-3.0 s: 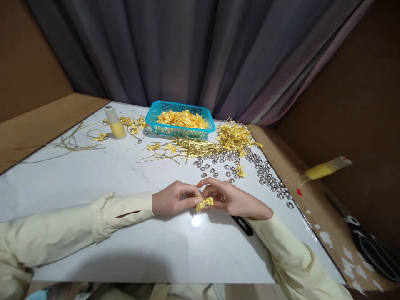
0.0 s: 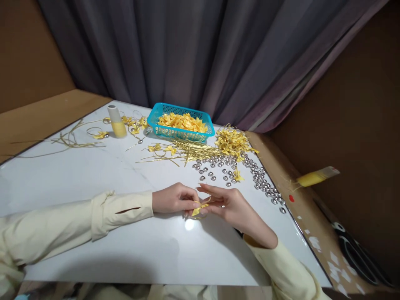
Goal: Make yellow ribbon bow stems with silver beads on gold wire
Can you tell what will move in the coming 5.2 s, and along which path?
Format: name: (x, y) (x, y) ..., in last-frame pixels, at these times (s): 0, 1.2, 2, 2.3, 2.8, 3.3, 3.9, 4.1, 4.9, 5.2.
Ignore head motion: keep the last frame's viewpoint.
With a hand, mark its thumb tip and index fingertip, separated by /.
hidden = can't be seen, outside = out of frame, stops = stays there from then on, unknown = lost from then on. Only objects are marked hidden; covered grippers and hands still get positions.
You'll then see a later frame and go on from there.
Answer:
yellow ribbon bow with silver bead and gold wire: (199, 209) (205, 200) (209, 202) (210, 203) (208, 202) (208, 204) (206, 210) (206, 214) (207, 221) (206, 223)
left hand: (204, 208)/(194, 213) (201, 203)/(202, 209) (206, 206)/(205, 211) (207, 208)/(206, 212) (206, 206)/(205, 211) (205, 208)/(205, 213) (206, 213)/(203, 219) (207, 217)/(203, 223) (206, 224)/(203, 231) (205, 225)/(204, 232)
right hand: (202, 209)/(196, 185) (204, 214)/(200, 213) (206, 213)/(200, 215) (207, 214)/(200, 216) (207, 217)/(203, 216) (207, 215)/(207, 214) (214, 213)/(210, 212) (214, 216)/(208, 216) (216, 219)/(208, 226) (212, 217)/(205, 227)

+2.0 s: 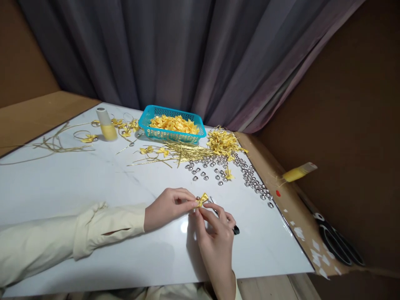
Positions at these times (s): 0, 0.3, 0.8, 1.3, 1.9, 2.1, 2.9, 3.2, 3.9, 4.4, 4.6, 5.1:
yellow ribbon bow with silver bead and gold wire: (202, 200) (202, 201) (201, 200) (201, 203) (200, 209) (199, 213) (200, 219) stops
left hand: (199, 204)/(199, 210) (200, 206)/(200, 211) (199, 205)/(198, 210) (198, 207)/(198, 212) (199, 211)/(197, 218) (200, 215)/(197, 222) (199, 222)/(197, 229) stops
right hand: (199, 212)/(193, 213) (200, 212)/(193, 215) (200, 215)/(197, 214) (200, 214)/(200, 212) (206, 211)/(203, 210) (207, 213)/(201, 214) (209, 216)/(202, 223) (205, 215)/(198, 225) (209, 219)/(206, 225) stops

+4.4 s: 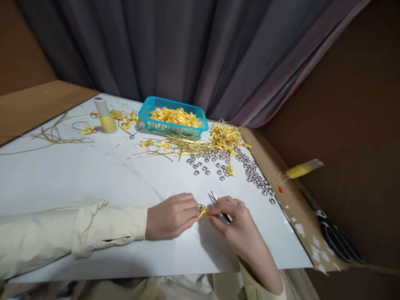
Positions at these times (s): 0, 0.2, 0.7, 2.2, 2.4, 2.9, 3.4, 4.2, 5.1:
left hand: (199, 217)/(200, 222) (199, 217)/(200, 222) (199, 218)/(199, 222) (199, 221)/(199, 226) (199, 221)/(200, 226) (201, 214)/(201, 220) (202, 213)/(200, 219) (202, 213)/(202, 219) (202, 210)/(204, 214)
right hand: (212, 215)/(206, 220) (212, 214)/(205, 218) (211, 214)/(207, 220) (212, 218)/(207, 221) (214, 216)/(209, 219) (206, 213)/(207, 216) (211, 214)/(207, 212) (212, 211)/(211, 212) (212, 211)/(212, 210)

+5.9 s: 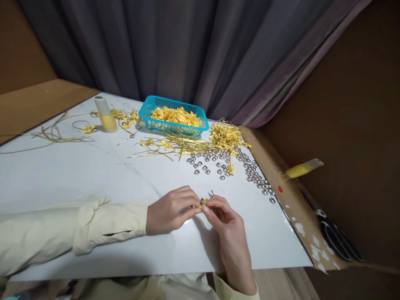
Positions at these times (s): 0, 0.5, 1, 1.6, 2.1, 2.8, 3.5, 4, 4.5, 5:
right hand: (204, 207)/(206, 207) (207, 211)/(212, 210) (205, 207)/(205, 209) (205, 206)/(205, 210) (201, 212)/(202, 216) (208, 209)/(210, 212) (210, 206)/(215, 204) (210, 206)/(213, 206) (210, 205)/(208, 205) (210, 207)/(206, 210)

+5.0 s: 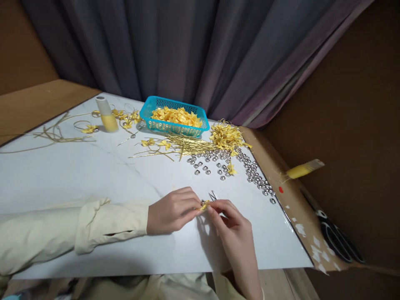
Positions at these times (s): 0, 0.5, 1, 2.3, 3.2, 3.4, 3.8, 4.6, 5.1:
right hand: (210, 207)/(207, 210) (218, 209)/(212, 211) (213, 212)/(210, 214) (207, 218)/(213, 218) (209, 211)/(212, 215) (211, 211)/(214, 215) (205, 213)/(210, 209) (211, 209)/(208, 203) (210, 206)/(206, 208)

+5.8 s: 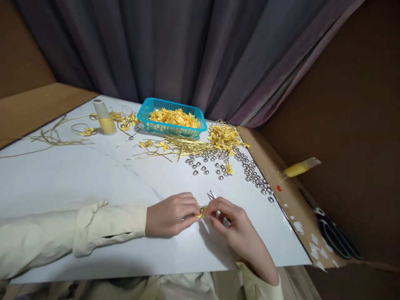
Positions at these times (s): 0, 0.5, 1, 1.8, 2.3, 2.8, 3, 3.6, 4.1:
yellow ribbon bow with silver bead and gold wire: (201, 213) (201, 217) (202, 217) (202, 214) (202, 208) (200, 205) (200, 206) (201, 206) (203, 205)
left hand: (199, 218)/(199, 224) (198, 221)/(199, 227) (199, 220)/(199, 227) (199, 218)/(200, 225) (199, 213)/(200, 219) (199, 207)/(198, 212) (200, 209)/(199, 216) (201, 209)/(199, 214) (201, 208)/(201, 212)
right hand: (210, 215)/(205, 219) (209, 217)/(205, 222) (208, 216)/(205, 220) (208, 219)/(204, 220) (202, 220)/(203, 224) (195, 220)/(204, 219) (192, 216)/(204, 225) (198, 216)/(204, 228) (200, 212)/(205, 227)

